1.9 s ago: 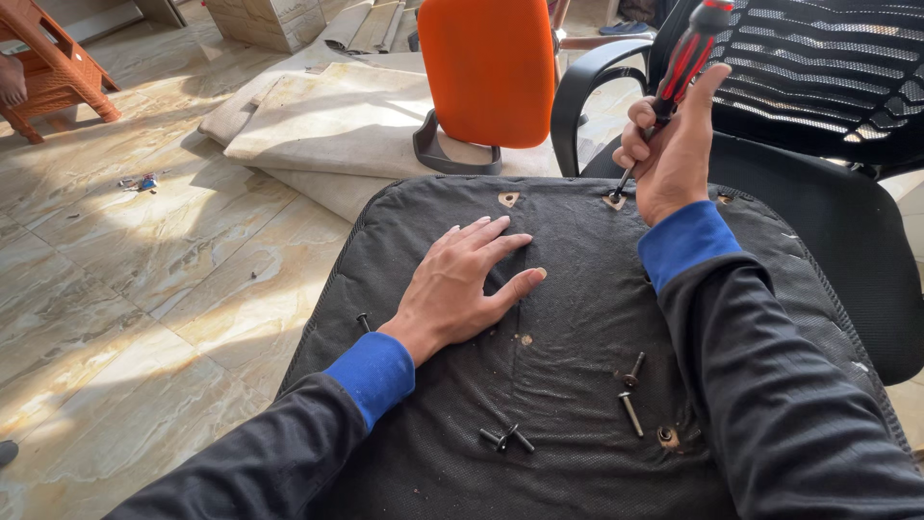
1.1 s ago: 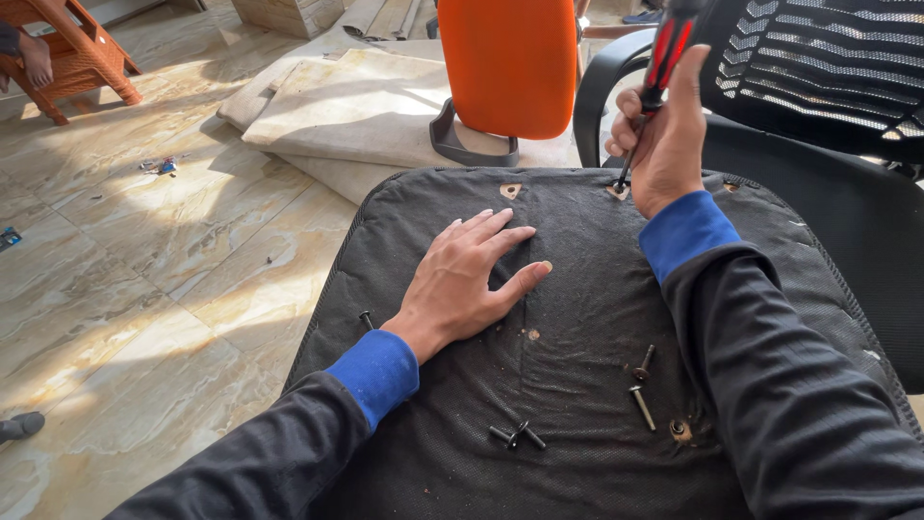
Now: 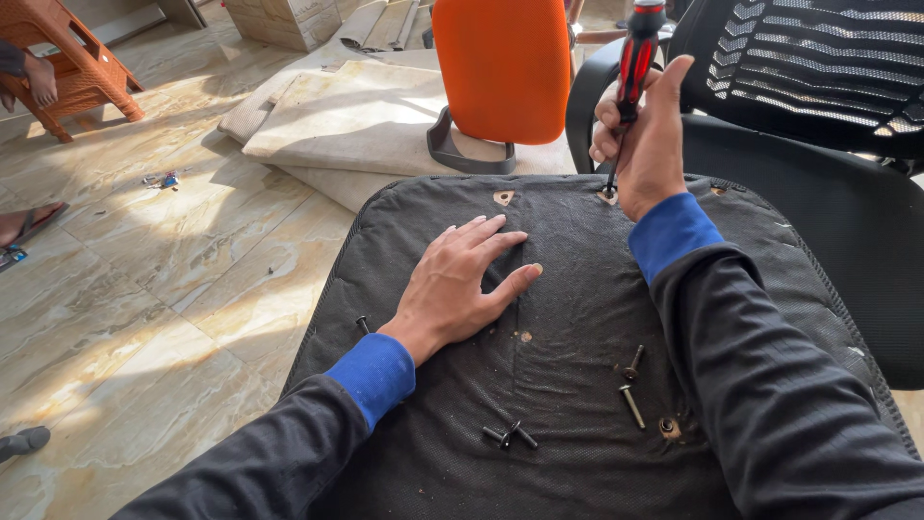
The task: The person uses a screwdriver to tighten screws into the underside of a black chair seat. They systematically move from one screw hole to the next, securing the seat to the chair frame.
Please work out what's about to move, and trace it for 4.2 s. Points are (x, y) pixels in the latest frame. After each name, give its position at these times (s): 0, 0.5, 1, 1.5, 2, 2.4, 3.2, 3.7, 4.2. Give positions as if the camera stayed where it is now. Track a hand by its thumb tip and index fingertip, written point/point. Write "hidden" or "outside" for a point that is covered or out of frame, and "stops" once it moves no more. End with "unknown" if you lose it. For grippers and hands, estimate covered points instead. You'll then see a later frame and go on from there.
red and black screwdriver: (630, 92) (641, 90) (645, 88) (637, 89) (631, 94) (632, 97) (631, 99) (644, 97) (657, 93)
right hand: (693, 67)/(626, 100) (676, 63)/(628, 77) (697, 64)/(626, 90) (669, 67)/(628, 82) (675, 66)/(610, 93) (675, 64)/(612, 97) (679, 72)/(616, 99) (694, 70)/(625, 96) (710, 74)/(634, 89)

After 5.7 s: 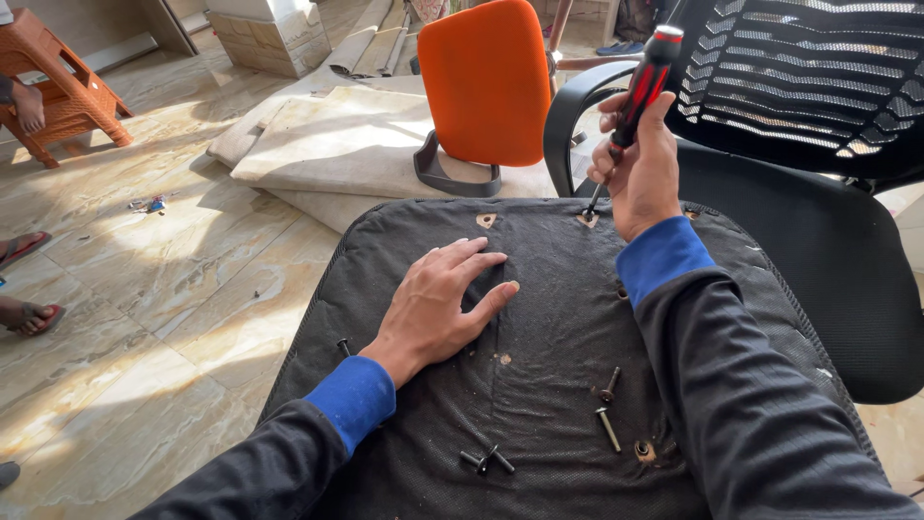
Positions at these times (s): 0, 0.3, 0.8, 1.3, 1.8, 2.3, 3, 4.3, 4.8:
red and black screwdriver: (628, 123) (618, 122) (621, 123) (622, 123) (643, 123) (647, 124) (640, 124) (645, 123) (632, 131)
dark metal screw: (588, 217) (588, 216) (587, 216) (590, 218) (596, 223) (608, 227) (606, 226) stops
right hand: (676, 91)/(611, 111) (651, 93)/(619, 115) (671, 87)/(606, 113) (672, 91)/(615, 104) (691, 88)/(641, 105) (693, 84)/(648, 109) (684, 97)/(627, 113) (695, 97)/(629, 120) (698, 98)/(622, 120)

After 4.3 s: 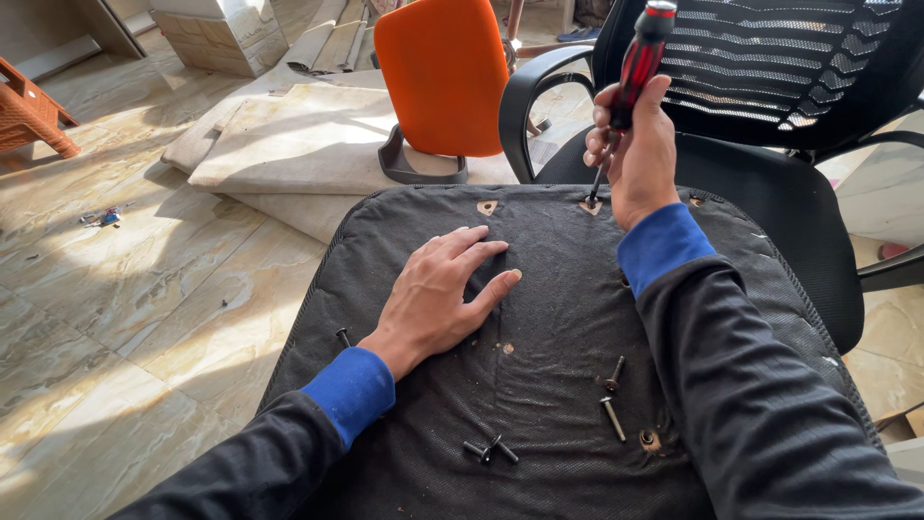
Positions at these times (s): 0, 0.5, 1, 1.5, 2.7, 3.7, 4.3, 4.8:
red and black screwdriver: (624, 105) (612, 113) (602, 115) (612, 105) (615, 107) (608, 174) (629, 210) (669, 223)
dark metal screw: (591, 204) (589, 203) (590, 206) (588, 203) (591, 205) (587, 205) (595, 253) (635, 275)
right hand: (672, 77)/(607, 102) (675, 78)/(602, 102) (664, 82)/(598, 103) (646, 82)/(607, 94) (628, 81)/(602, 121) (584, 195)/(602, 205) (602, 223)/(608, 229) (640, 242)/(652, 259)

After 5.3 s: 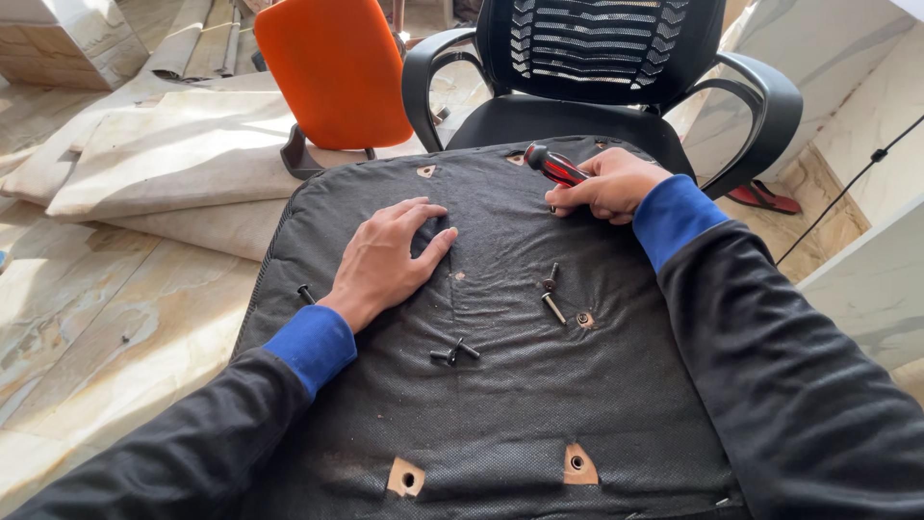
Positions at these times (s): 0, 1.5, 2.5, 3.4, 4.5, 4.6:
red and black screwdriver: (577, 179) (585, 103) stops
right hand: (551, 202)/(566, 211) (586, 94)/(590, 75) (564, 105)/(575, 102) (580, 98)/(571, 98) (569, 90)/(567, 98) (589, 90)/(567, 85)

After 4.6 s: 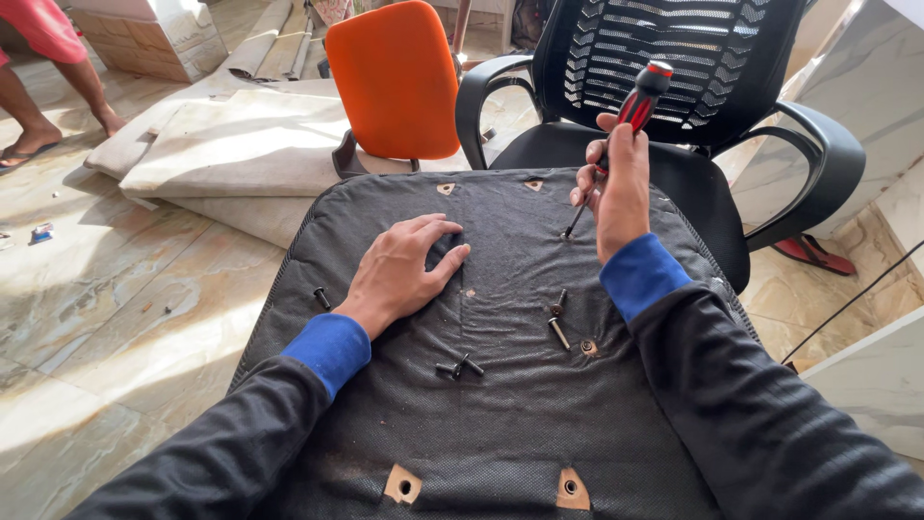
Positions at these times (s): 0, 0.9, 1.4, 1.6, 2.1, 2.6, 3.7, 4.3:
red and black screwdriver: (616, 144) (622, 151) (602, 145) (603, 139) (600, 140) (591, 142) (619, 143) (607, 140)
right hand: (625, 127)/(605, 120) (608, 131)/(607, 136) (586, 134)/(603, 130) (601, 121)/(591, 110) (585, 125)/(595, 116) (579, 122)/(576, 124) (657, 117)/(600, 122) (627, 121)/(599, 122)

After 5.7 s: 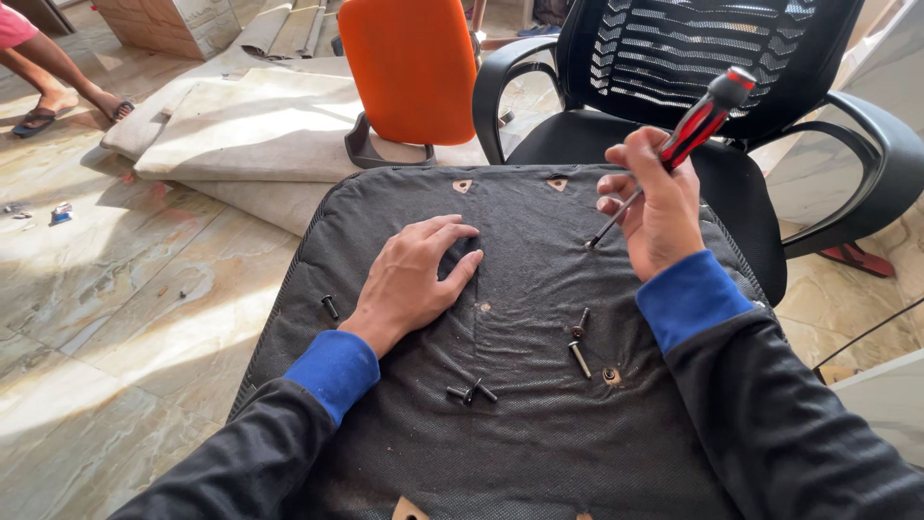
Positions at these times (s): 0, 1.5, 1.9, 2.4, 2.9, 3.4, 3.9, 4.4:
red and black screwdriver: (667, 159) (645, 135) (630, 148) (622, 141) (624, 136) (638, 145) (646, 144) (650, 152)
left hand: (477, 257)/(470, 236) (468, 261)/(441, 224) stops
right hand: (643, 133)/(637, 132) (669, 126)/(626, 123) (604, 141)/(612, 149) (616, 137)/(612, 137) (627, 130)/(622, 127) (625, 139)/(632, 132) (678, 119)/(633, 122) (679, 122)/(637, 115)

